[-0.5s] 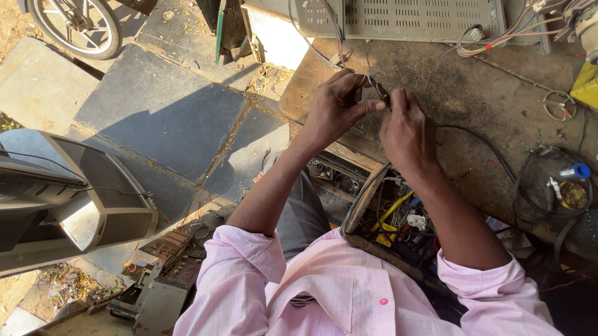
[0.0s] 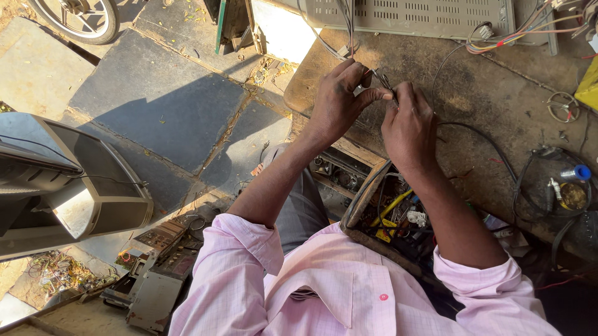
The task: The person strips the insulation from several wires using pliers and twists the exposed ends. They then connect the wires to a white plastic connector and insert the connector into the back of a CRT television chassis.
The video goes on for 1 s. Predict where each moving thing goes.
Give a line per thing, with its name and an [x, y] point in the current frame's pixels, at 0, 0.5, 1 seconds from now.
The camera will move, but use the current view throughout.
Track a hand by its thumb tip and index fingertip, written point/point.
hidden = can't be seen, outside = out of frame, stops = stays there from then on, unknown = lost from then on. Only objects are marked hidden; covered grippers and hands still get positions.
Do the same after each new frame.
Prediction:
wire stripper pliers with blue and orange handles: [389, 91] [425, 118] [412, 99]
bunch of thin grey wires: [349, 51] [345, 46] [346, 33]
left hand: [382, 90]/[357, 90] [329, 43]/[293, 20] outside
right hand: [393, 103]/[399, 94] [424, 104]/[412, 107] [398, 114]/[399, 94]

